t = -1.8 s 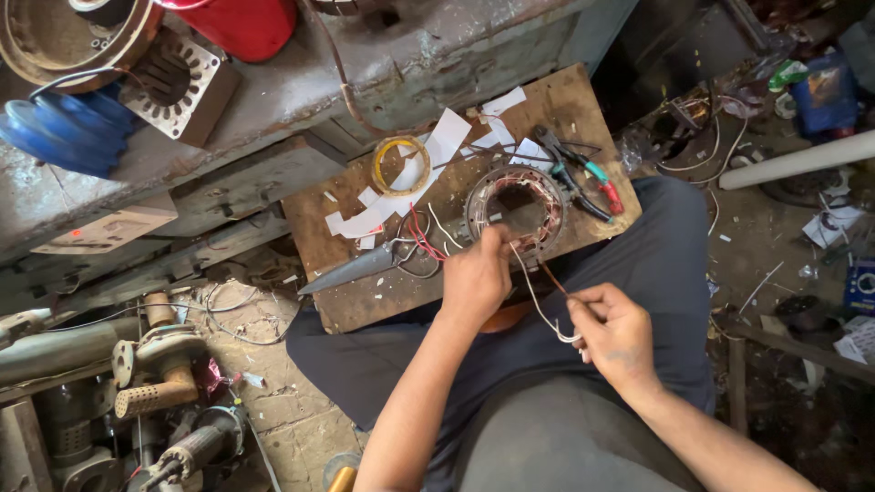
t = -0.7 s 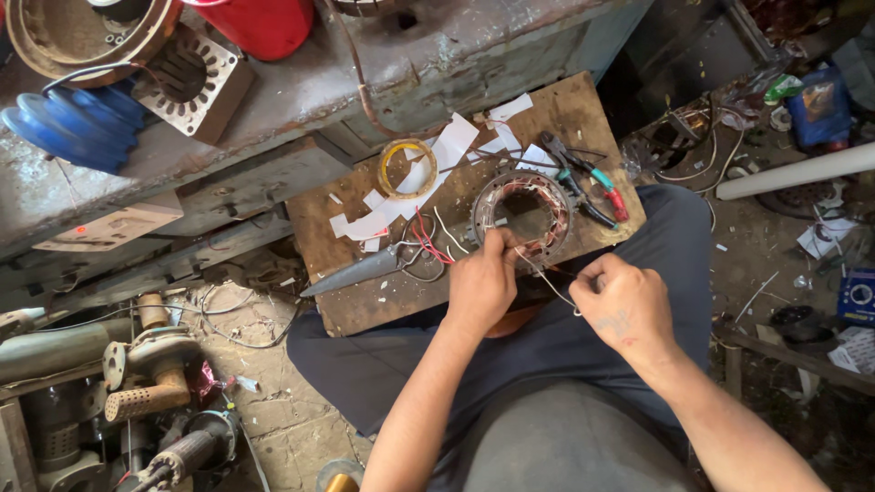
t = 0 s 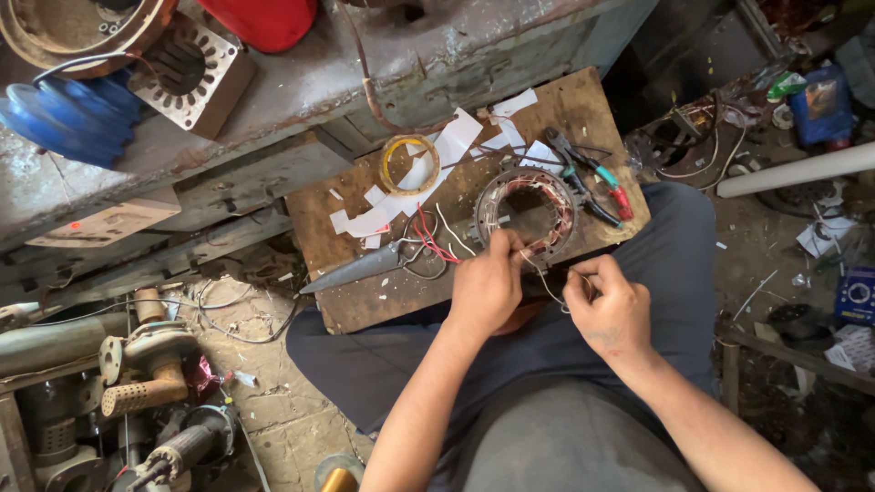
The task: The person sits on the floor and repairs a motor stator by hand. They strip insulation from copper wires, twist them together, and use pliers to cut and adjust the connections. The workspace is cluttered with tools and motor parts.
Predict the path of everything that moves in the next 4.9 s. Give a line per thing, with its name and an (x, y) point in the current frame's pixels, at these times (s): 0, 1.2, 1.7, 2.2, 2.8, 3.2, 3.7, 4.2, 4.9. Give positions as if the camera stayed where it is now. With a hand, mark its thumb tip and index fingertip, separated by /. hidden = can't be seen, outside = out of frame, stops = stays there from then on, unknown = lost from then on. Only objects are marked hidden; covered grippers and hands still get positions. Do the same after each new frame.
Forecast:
copper-wound motor stator: (525, 213) (530, 214) (528, 210) (528, 216) (528, 216) (527, 214) (512, 231) stops
white lacing string with copper wire needle: (550, 290) (539, 273) (535, 266) (542, 282) (541, 278) (561, 292) (553, 300) (561, 306) (529, 294)
left hand: (521, 252)/(513, 241) (528, 252)/(516, 244) (526, 249)/(515, 242) (528, 253)/(516, 248) (527, 253)/(516, 248) (521, 263)/(519, 257) (534, 287)/(538, 272) (519, 259)/(512, 273) (518, 279)/(509, 279)
right hand: (572, 273)/(581, 275) (552, 268)/(559, 260) (548, 257)/(558, 256) (556, 257)/(563, 252) (552, 257)/(562, 257) (590, 260)/(588, 258) (552, 267)/(548, 261) (608, 289)/(617, 286) (548, 293)/(553, 288)

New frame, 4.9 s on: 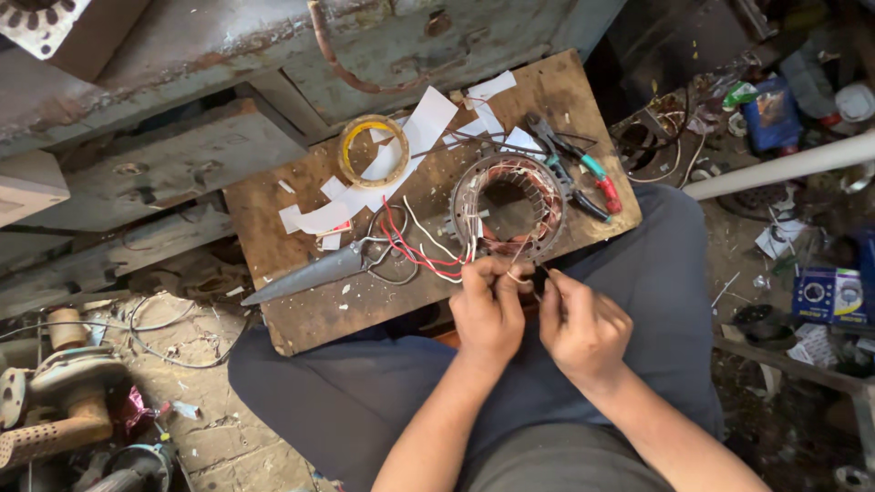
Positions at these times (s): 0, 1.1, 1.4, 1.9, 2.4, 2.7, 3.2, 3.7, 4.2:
white lacing string with copper wire needle: (526, 283) (537, 310) (571, 297) (551, 272) (550, 318) (547, 323) (553, 309) (548, 299) (536, 287)
left hand: (512, 267)/(501, 267) (517, 273)/(513, 274) (530, 277)/(520, 277) (531, 278)/(523, 277) (513, 271)/(496, 276) (521, 273)/(509, 280) (524, 271)/(509, 280) (525, 273)/(511, 282) (518, 271)/(503, 278)
right hand: (549, 280)/(556, 274) (563, 338)/(567, 325) (631, 285)/(615, 275) (547, 292)/(554, 287) (591, 329)/(598, 327) (570, 304)/(577, 315) (581, 286)/(592, 291) (558, 273)/(571, 275) (557, 263)/(559, 250)

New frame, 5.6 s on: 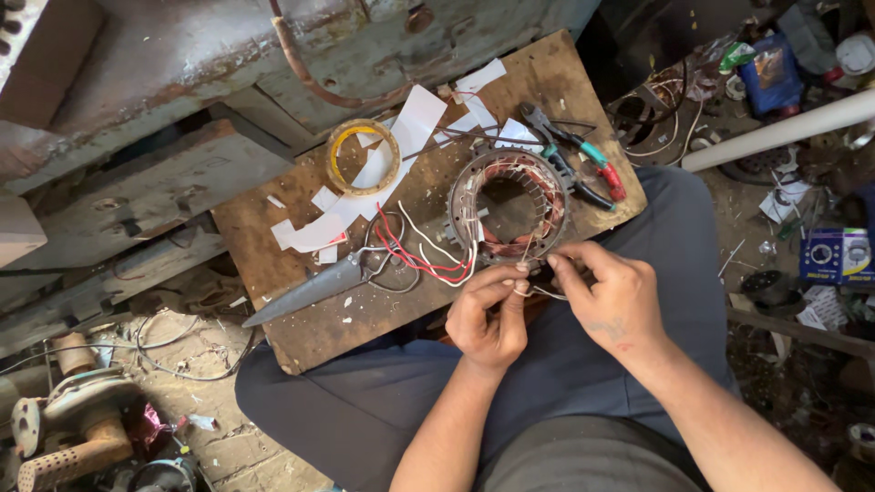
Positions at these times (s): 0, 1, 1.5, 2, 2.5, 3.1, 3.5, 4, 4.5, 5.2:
white lacing string with copper wire needle: (544, 291) (537, 286) (530, 277) (527, 273) (522, 261) (522, 257) (527, 262) (534, 267) (539, 289) (547, 252)
left hand: (521, 276)/(506, 284) (521, 277)/(506, 285) (521, 277)/(506, 285) (520, 276)/(505, 284) (521, 276)/(505, 286) (518, 276)/(507, 288) (537, 293)/(523, 266) (550, 285)/(541, 292) (523, 386)/(521, 406) (484, 304)/(475, 294)
right hand: (555, 259)/(560, 251) (551, 256)/(561, 254) (539, 256)/(547, 250) (542, 262)/(546, 254) (547, 221)/(556, 200) (519, 174)/(532, 157) (500, 322)/(502, 317) (533, 240)/(536, 221) (544, 228)/(538, 216) (566, 270)/(554, 271)

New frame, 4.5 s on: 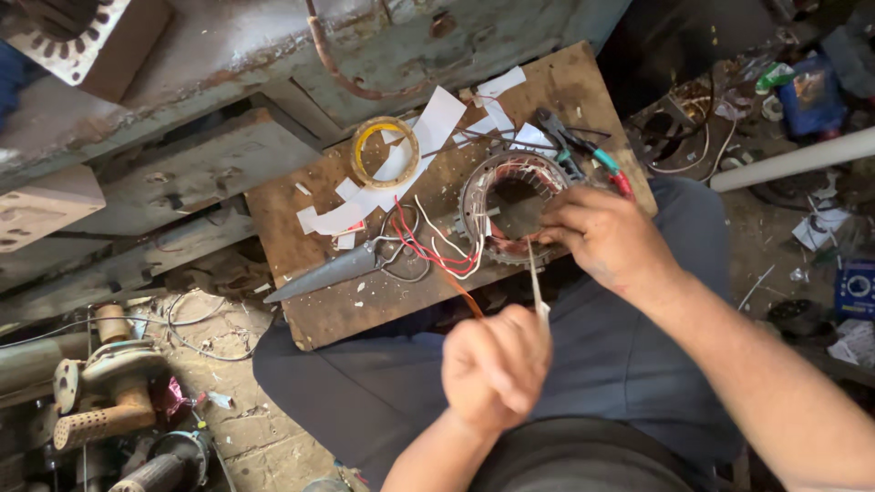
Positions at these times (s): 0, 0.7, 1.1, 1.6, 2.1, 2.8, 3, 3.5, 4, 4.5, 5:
copper-wound motor stator: (517, 205) (517, 208) (526, 206) (525, 206) (521, 204) (514, 202) (489, 210) (505, 217) stops
white lacing string with copper wire needle: (536, 287) (549, 254) (549, 259) (549, 264) (605, 273) (651, 282) (604, 301) (538, 276) (576, 334) (545, 314) (533, 338)
left hand: (515, 379)/(511, 397) (487, 302)/(479, 291) (542, 256)/(537, 233) (545, 248)/(538, 219) (520, 256)/(510, 261) (526, 256)/(522, 257) (521, 260)/(524, 245) (528, 280)/(530, 275) (514, 276)/(524, 270) (506, 268)/(509, 273) (506, 269)/(509, 274)
right hand: (551, 233)/(546, 221) (566, 272)/(556, 273) (567, 206)/(544, 244) (536, 316)/(538, 325) (680, 286)/(690, 280) (797, 272)/(794, 255) (661, 293)/(657, 274) (548, 288)/(545, 272) (620, 302)/(626, 300) (582, 283)/(588, 300) (553, 291)/(566, 294)

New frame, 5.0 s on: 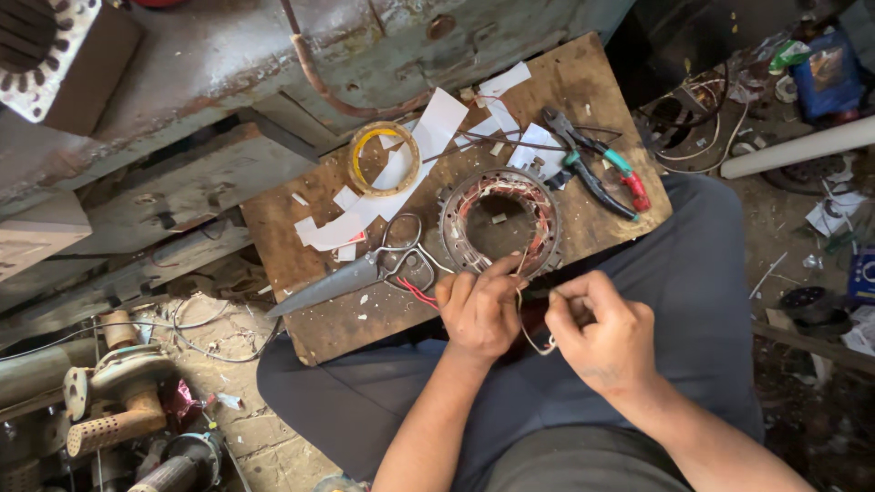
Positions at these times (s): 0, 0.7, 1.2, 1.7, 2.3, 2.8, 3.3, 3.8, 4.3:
white lacing string with copper wire needle: (533, 342) (531, 301) (526, 272) (509, 277) (489, 284) (504, 300) (517, 273) (497, 293) (530, 289)
left hand: (506, 272)/(509, 278) (517, 282)/(517, 281) (517, 286)/(524, 280) (518, 285)/(514, 280) (525, 280)/(519, 282) (533, 278)/(533, 276) (512, 282)/(507, 288) (513, 320)/(510, 302) (505, 295)/(515, 314)
right hand: (554, 294)/(567, 297) (553, 283)/(562, 277) (514, 228)/(520, 209) (503, 228)/(503, 243) (540, 257)/(534, 239) (551, 271)/(532, 260) (543, 276)/(539, 266) (530, 269)/(526, 239) (543, 270)/(537, 231)

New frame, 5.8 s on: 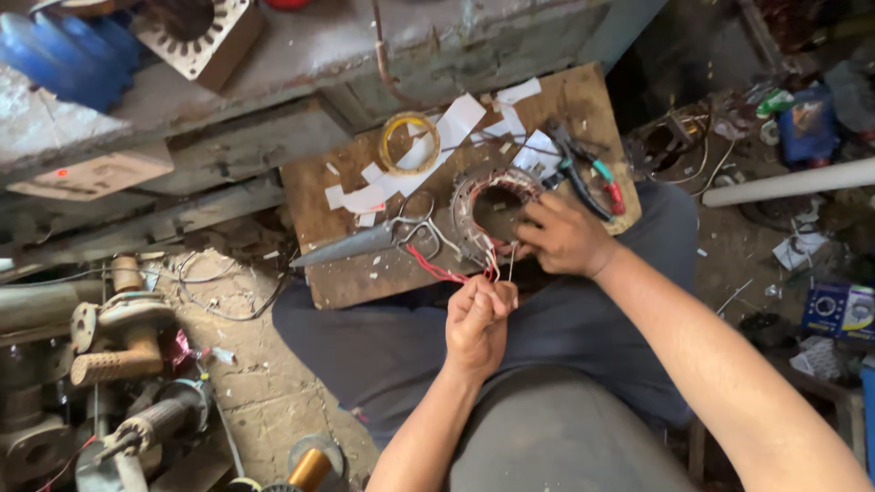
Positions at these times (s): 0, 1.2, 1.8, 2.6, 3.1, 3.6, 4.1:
copper-wound motor stator: (499, 215) (512, 199) (513, 199) (522, 193) (523, 191) (517, 196) (518, 197)
white lacing string with copper wire needle: (510, 271) (565, 252) (583, 248) (554, 240) (582, 260) (548, 254) (541, 259)
left hand: (479, 300)/(494, 309) (525, 249)/(519, 213) (553, 225)/(547, 211) (556, 247)/(546, 229) (528, 220)/(526, 226) (527, 211)/(515, 206) (530, 213)/(518, 207)
right hand: (528, 245)/(520, 231) (595, 290)/(588, 285) (597, 309)/(603, 295) (558, 248)/(559, 233) (623, 233)/(627, 232) (576, 238)/(580, 236) (555, 247)/(553, 246)

